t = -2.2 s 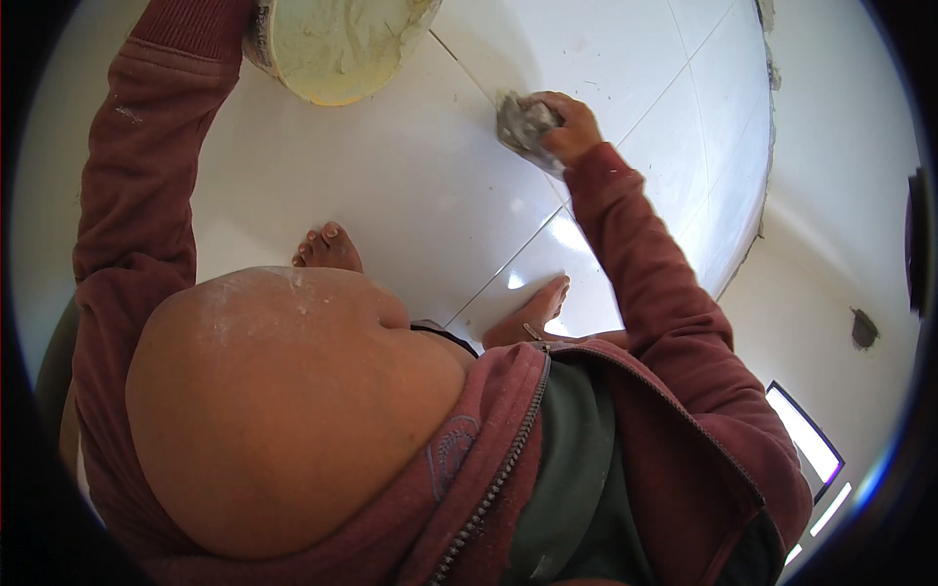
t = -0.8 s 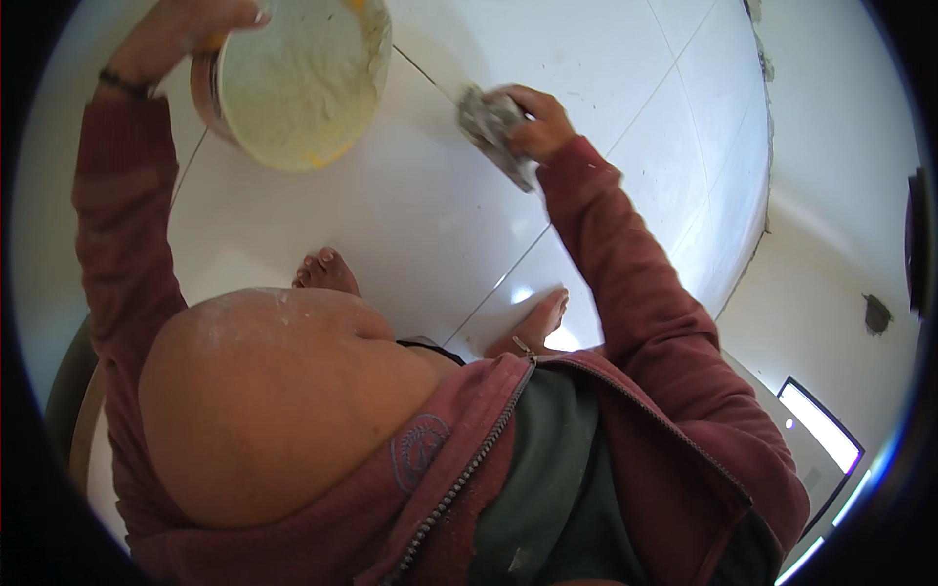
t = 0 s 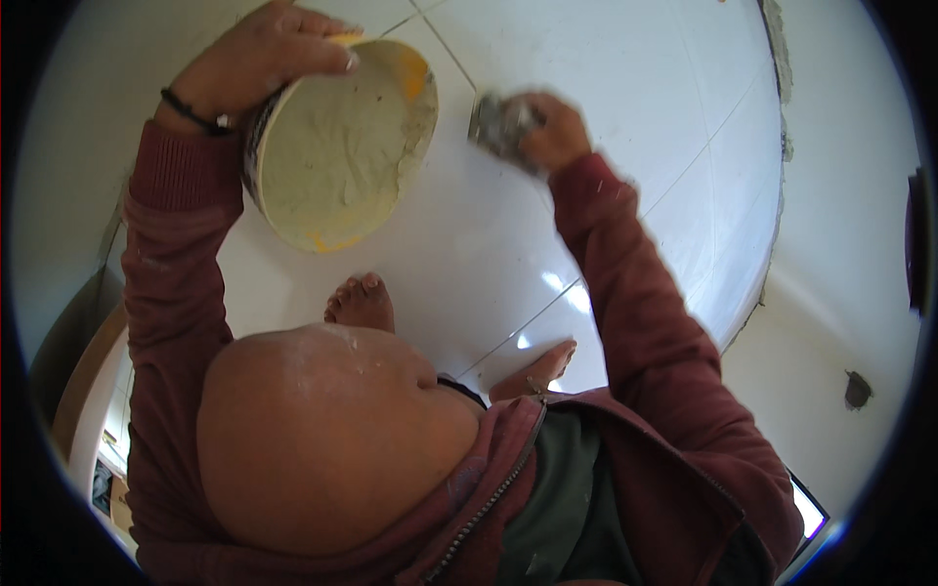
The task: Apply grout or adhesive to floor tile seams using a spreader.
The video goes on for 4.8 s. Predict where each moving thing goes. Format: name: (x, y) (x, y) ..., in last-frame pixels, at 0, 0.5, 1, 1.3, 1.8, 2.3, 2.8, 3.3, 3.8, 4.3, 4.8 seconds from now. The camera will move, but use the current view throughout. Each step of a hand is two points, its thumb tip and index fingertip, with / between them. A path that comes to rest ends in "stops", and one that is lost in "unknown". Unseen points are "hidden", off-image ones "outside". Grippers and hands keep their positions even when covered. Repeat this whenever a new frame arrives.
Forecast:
yellow tub of grout: (342, 144) (344, 147) (344, 149) (336, 149) (337, 150) (349, 157) (310, 174) stops
grout-covered rectangular spreader: (504, 129) (557, 212) (467, 136) (462, 61) (560, 233) (378, 205) (508, 126) (454, 126) (437, 87) (449, 48) (431, 20)
left hand: (339, 66)/(357, 45) (348, 63)/(367, 51) (347, 67)/(367, 54) (334, 64)/(360, 50) (345, 61)/(360, 50) (380, 64)/(385, 66) (291, 114)/(311, 80) (283, 119)/(291, 86) (287, 112)/(298, 82) (292, 103)/(299, 76) (290, 103)/(302, 79)
right hand: (510, 127)/(500, 110) (563, 194)/(544, 184) (476, 122)/(479, 104) (479, 57)/(466, 51) (577, 220)/(548, 213) (390, 167)/(382, 177) (525, 115)/(497, 82) (463, 97)/(462, 81) (437, 62)/(446, 54) (442, 45)/(446, 37) (440, 4)/(419, 3)

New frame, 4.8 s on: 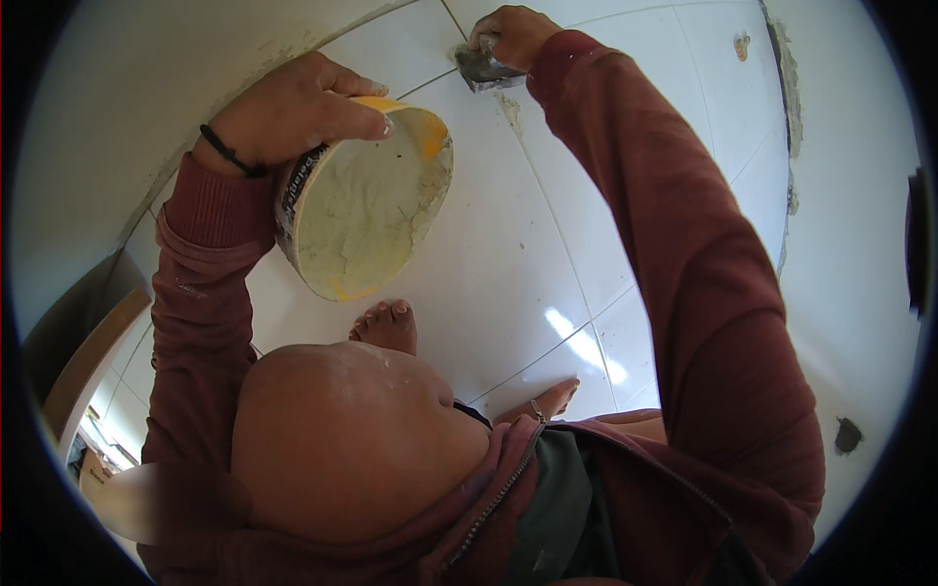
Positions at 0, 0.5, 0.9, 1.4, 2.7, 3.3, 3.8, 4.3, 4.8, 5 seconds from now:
yellow tub of grout: (366, 202) (367, 206) (370, 199) (367, 198) (379, 199) (374, 224) stops
grout-covered rectangular spreader: (487, 64) (568, 176) (531, 155) (552, 214) (532, 224) (503, 67) (501, 74) (495, 23) (482, 39) (484, 33)
left hand: (365, 130)/(371, 106) (367, 131)/(373, 110) (379, 124)/(384, 105) (373, 120)/(381, 111) (373, 114)/(370, 112) (374, 175)/(351, 128) (369, 177)/(348, 130) (370, 176)/(354, 126) (377, 171)/(356, 125) (378, 172)/(357, 127)
right hand: (498, 50)/(476, 45) (578, 159)/(550, 154) (540, 139)/(520, 128) (570, 201)/(551, 198) (547, 191)/(512, 191) (511, 34)/(509, 43) (507, 51)/(503, 49) (500, 14)/(482, 5) (492, 34)/(485, 15) (478, 33)/(473, 14)

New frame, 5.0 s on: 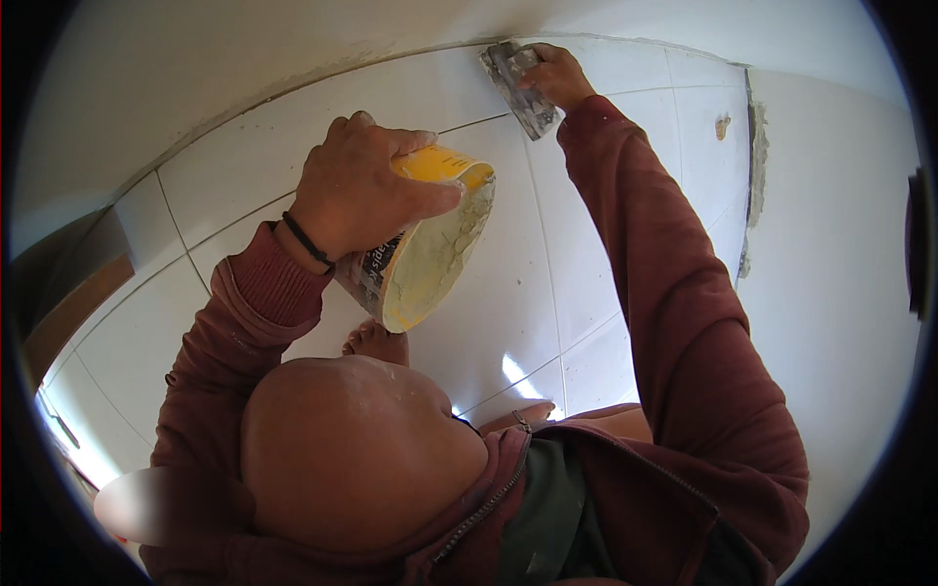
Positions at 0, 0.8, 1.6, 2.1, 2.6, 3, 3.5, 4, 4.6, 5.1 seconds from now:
yellow tub of grout: (422, 240) (423, 239) (429, 237) (415, 220) (470, 257) (476, 269) (481, 236) (491, 213) (511, 224) (511, 224)
grout-covered rectangular spreader: (519, 88) (532, 86) (521, 65) (577, 214) (501, 85) (504, 72) (595, 248) (568, 339) (653, 394) (651, 395)
left hand: (442, 198)/(416, 150) (447, 197)/(420, 144) (453, 196)/(427, 147) (429, 151)/(421, 145) (499, 212)/(488, 173) (506, 233)/(497, 184) (478, 173)/(490, 164) (519, 151)/(508, 153) (494, 296)/(498, 275) (453, 117)/(433, 90)
right hand: (516, 87)/(513, 67) (530, 83)/(521, 68) (537, 60)/(516, 49) (598, 216)/(569, 183) (514, 92)/(511, 74) (524, 72)/(507, 56) (625, 248)/(597, 205) (584, 345)/(577, 324) (662, 405)/(665, 379) (658, 401)/(661, 376)

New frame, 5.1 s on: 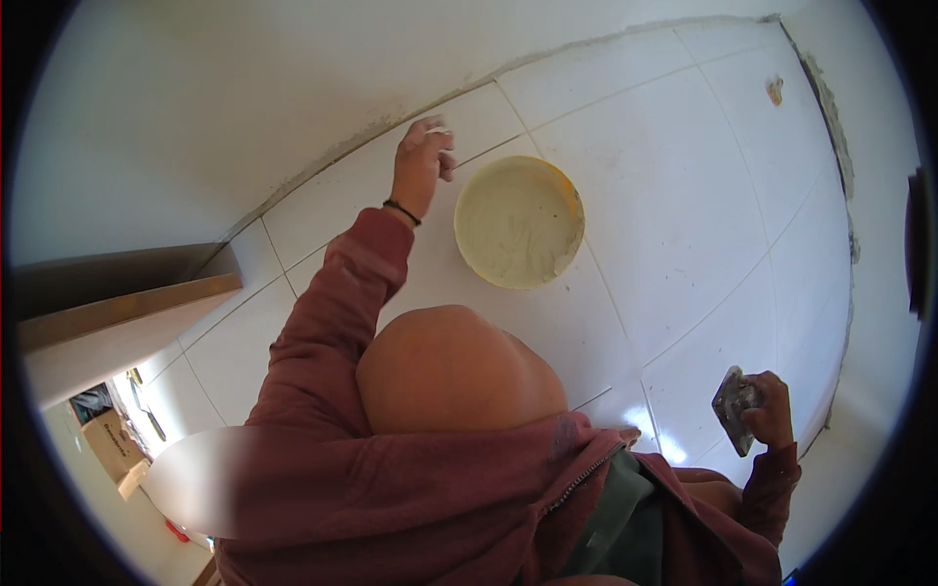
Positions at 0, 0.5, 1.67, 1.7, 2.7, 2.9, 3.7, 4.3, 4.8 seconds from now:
left hand: (456, 145)/(446, 131) (481, 119)/(443, 113) (490, 104)/(478, 107) (496, 105)/(486, 108) (502, 108)/(501, 104) (534, 160)/(534, 137) (549, 261)/(553, 245) (513, 115)/(504, 110) (506, 110)/(504, 113)

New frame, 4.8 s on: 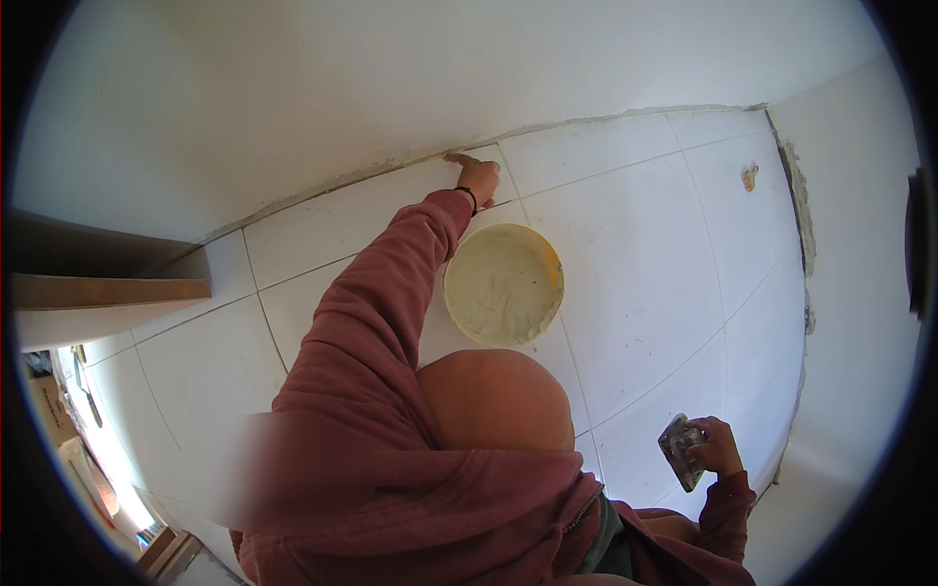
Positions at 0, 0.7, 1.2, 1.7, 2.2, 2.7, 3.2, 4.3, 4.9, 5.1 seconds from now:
left hand: (497, 172)/(493, 173) (514, 167)/(514, 173) (504, 190)/(501, 183) (503, 186)/(497, 188) (552, 172)/(552, 173) (501, 186)/(500, 190) (517, 170)/(521, 139) (471, 169)/(500, 149) (497, 179)/(528, 152) (476, 171)/(509, 142)
right hand: (688, 454)/(689, 426) (687, 455)/(688, 427) (685, 454)/(689, 426) (686, 451)/(687, 424) (685, 454)/(687, 425) (687, 452)/(688, 424) (686, 456)/(689, 427) (681, 437)/(682, 409) stops

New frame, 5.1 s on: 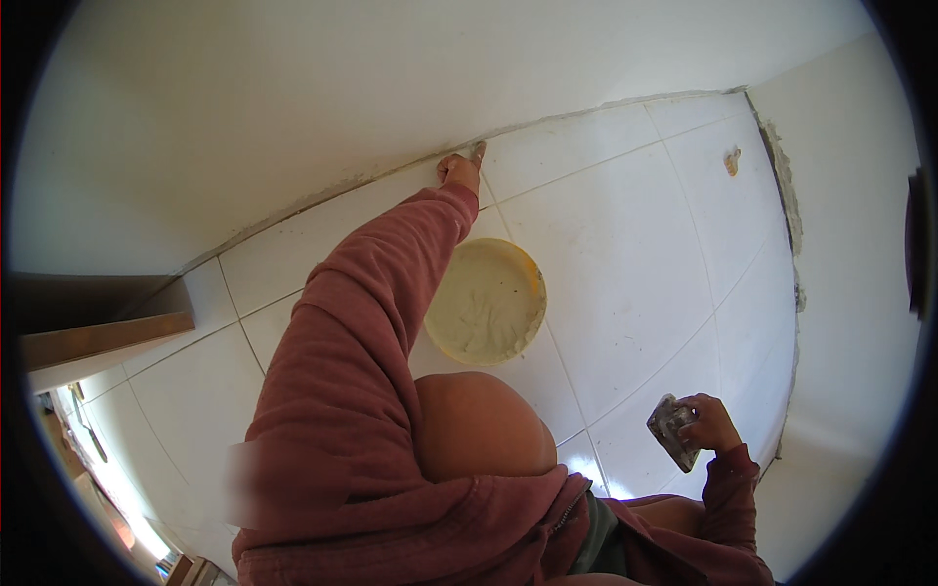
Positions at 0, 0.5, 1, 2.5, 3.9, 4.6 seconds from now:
left hand: (449, 177)/(482, 144) (350, 218)/(374, 181) (372, 353)/(422, 328) (370, 257)/(364, 230) (360, 205)/(319, 200) (305, 307)/(274, 275)

